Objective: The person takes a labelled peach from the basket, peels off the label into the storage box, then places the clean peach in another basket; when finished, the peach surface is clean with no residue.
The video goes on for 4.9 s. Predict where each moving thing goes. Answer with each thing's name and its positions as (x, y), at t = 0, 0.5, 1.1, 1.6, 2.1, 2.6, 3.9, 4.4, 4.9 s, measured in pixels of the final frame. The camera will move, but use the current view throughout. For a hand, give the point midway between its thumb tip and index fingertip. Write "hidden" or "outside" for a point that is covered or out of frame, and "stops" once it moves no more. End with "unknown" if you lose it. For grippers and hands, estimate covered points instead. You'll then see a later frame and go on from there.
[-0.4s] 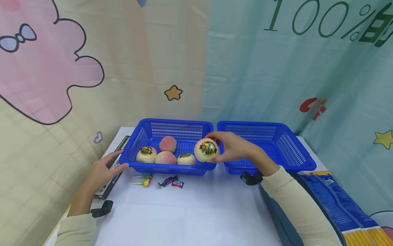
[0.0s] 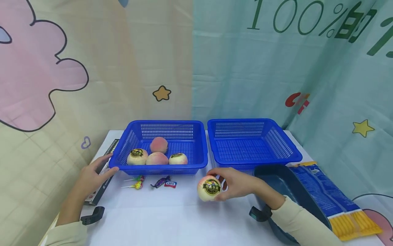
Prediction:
pale peach with pink blush: (209, 189) (210, 193) (209, 194) (210, 194) (210, 194) (209, 193) (210, 193) (210, 194) (222, 178)
black and gold label: (212, 187) (211, 191) (210, 192) (211, 191) (211, 192) (252, 184) (265, 187) stops
left hand: (112, 161) (111, 160) (159, 182) (207, 194) (209, 194) (209, 194) (210, 195) (210, 196) (221, 179)
right hand: (208, 188) (209, 194) (208, 187) (209, 188) (210, 188) (251, 179) (264, 183) (286, 149) (293, 153)

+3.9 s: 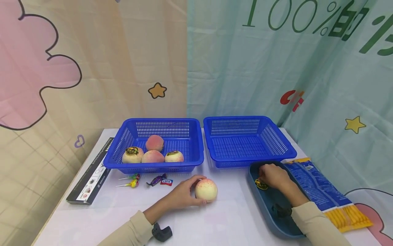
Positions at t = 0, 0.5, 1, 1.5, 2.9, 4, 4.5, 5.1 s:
pale peach with pink blush: (206, 191) (206, 191) (218, 176) (229, 128) (225, 154) stops
pale yellow peach: (174, 158) (174, 158) (174, 158) (174, 158) (174, 158) (174, 159) (176, 158) (191, 153)
black and gold label: (173, 153) (173, 153) (173, 153) (173, 153) (173, 153) (172, 154) (173, 152) (192, 148)
left hand: (206, 192) (206, 193) (217, 176) (229, 129) (155, 137) (108, 163) stops
right hand: (259, 180) (281, 146) (288, 150) (289, 150) unknown

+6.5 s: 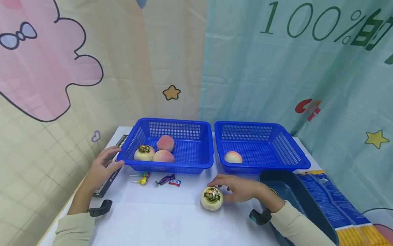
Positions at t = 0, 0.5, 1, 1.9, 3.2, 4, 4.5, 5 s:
pale yellow peach: (212, 198) (212, 197) (211, 196) (213, 198) (213, 197) (212, 197) (212, 198) (218, 186)
black and gold label: (212, 195) (212, 193) (211, 191) (215, 195) (284, 191) stops
left hand: (119, 156) (149, 168) (208, 198) (212, 200) (211, 199) (211, 200) (211, 200) (219, 186)
right hand: (212, 196) (212, 195) (217, 194) (217, 190) (288, 186) unknown

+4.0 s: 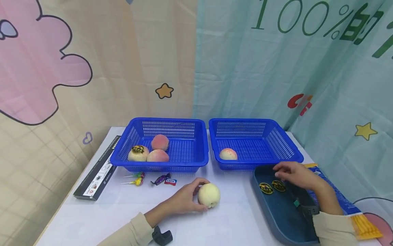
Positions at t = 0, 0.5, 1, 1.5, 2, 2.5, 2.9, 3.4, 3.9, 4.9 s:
pale yellow peach: (209, 195) (209, 196) (213, 184) (226, 126) (225, 142) (225, 145) stops
pink peach: (160, 143) (160, 143) (160, 143) (160, 143) (160, 143) (160, 143) (160, 143) (160, 143) (160, 143) (166, 135)
left hand: (208, 197) (208, 197) (215, 184) (227, 128) (226, 143) (224, 137) (177, 132) (118, 156) stops

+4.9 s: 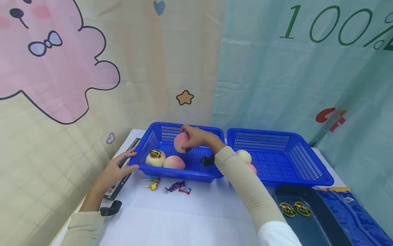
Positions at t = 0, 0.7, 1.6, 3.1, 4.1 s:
pink peach: (182, 142) (224, 192) (229, 203) stops
left hand: (136, 160) (134, 159) (134, 159) (229, 205) (228, 206)
right hand: (180, 142) (221, 191) (224, 200) (233, 199) (244, 202)

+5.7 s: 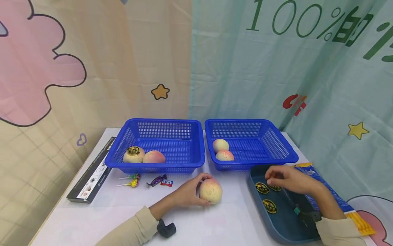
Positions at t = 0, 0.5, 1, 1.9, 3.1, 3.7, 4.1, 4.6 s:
pink peach: (211, 191) (228, 160) (243, 134) (244, 156) stops
pink and cream peach: (154, 158) (154, 158) (154, 158) (154, 158) (154, 158) (154, 158) (156, 153) (153, 149)
left hand: (211, 193) (228, 162) (244, 135) (243, 155) (112, 159) stops
right hand: (269, 180) (287, 152) (290, 153) (290, 154) (207, 128) (152, 162) (154, 153) (151, 149)

